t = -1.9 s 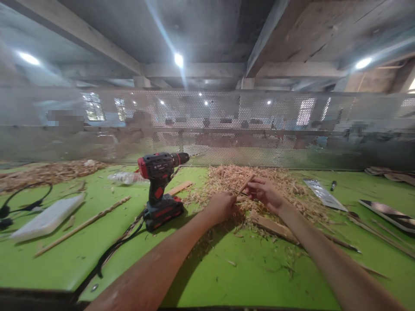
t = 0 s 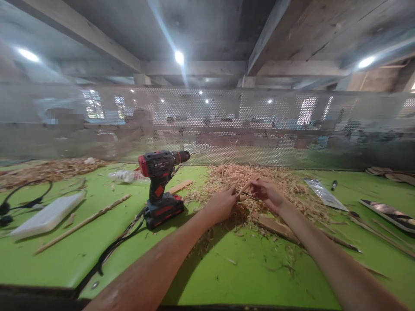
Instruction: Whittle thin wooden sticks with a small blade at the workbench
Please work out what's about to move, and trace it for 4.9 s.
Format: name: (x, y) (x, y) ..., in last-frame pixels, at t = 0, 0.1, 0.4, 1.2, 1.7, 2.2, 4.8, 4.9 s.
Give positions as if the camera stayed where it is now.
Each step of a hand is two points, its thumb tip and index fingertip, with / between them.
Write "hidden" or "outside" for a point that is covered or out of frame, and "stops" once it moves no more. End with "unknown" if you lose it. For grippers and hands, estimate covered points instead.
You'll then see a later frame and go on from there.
thin pale wooden stick: (243, 189) (244, 189) (244, 189) (243, 189) (237, 198) (237, 196) (229, 180) (228, 179)
small dark whittling knife: (251, 197) (251, 197) (251, 197) (251, 197) (251, 197) hidden (255, 175) (254, 175)
left hand: (237, 202)/(236, 201) (237, 203)/(236, 202) (236, 202)/(237, 201) (234, 199)/(236, 197) (228, 200)/(230, 199) (228, 196)/(229, 197) (226, 186)/(228, 190) (225, 185)/(228, 189)
right hand: (249, 181)/(251, 185) (250, 181)/(252, 185) (252, 181)/(255, 184) (255, 180)/(257, 182) (258, 180)/(262, 181) unknown

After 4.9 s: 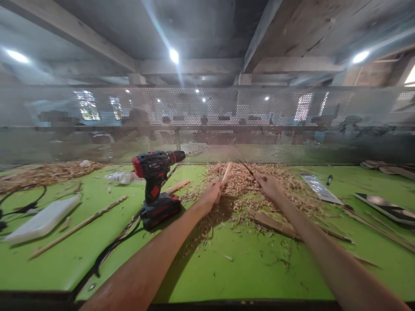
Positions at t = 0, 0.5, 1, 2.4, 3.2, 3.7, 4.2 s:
thin pale wooden stick: (225, 177) (227, 176) (224, 173) (240, 186) (227, 176) stops
small dark whittling knife: (250, 172) (249, 175) (248, 174) (250, 166) (240, 181) stops
right hand: (253, 172)/(255, 185) (249, 173)/(252, 185) (250, 174)/(253, 185) (252, 167)/(253, 178) (236, 181)/(236, 186) (239, 179)/(240, 184) (242, 180)/(241, 182)

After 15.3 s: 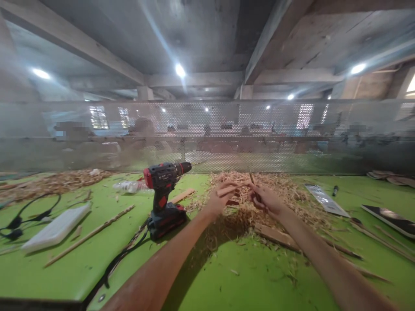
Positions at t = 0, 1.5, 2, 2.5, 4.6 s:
small dark whittling knife: (254, 187) (242, 194) (275, 182) (244, 195) hidden
left hand: (237, 192)/(238, 187) (237, 192)/(230, 194) (241, 196)/(240, 198) (237, 191)/(231, 195) (240, 190)/(234, 200)
right hand: (248, 185)/(250, 199) (241, 192)/(241, 196) (274, 182)/(271, 182) (241, 194)/(238, 192) unknown

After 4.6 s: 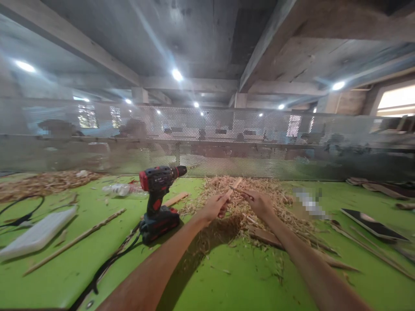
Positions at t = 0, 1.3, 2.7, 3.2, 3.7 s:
thin pale wooden stick: (232, 190) (220, 194) (225, 191) stops
small dark whittling knife: hidden (245, 188) (235, 197) (237, 196) (261, 186)
left hand: (232, 193)/(227, 203) (233, 196)/(233, 192) (230, 192)/(223, 195) stops

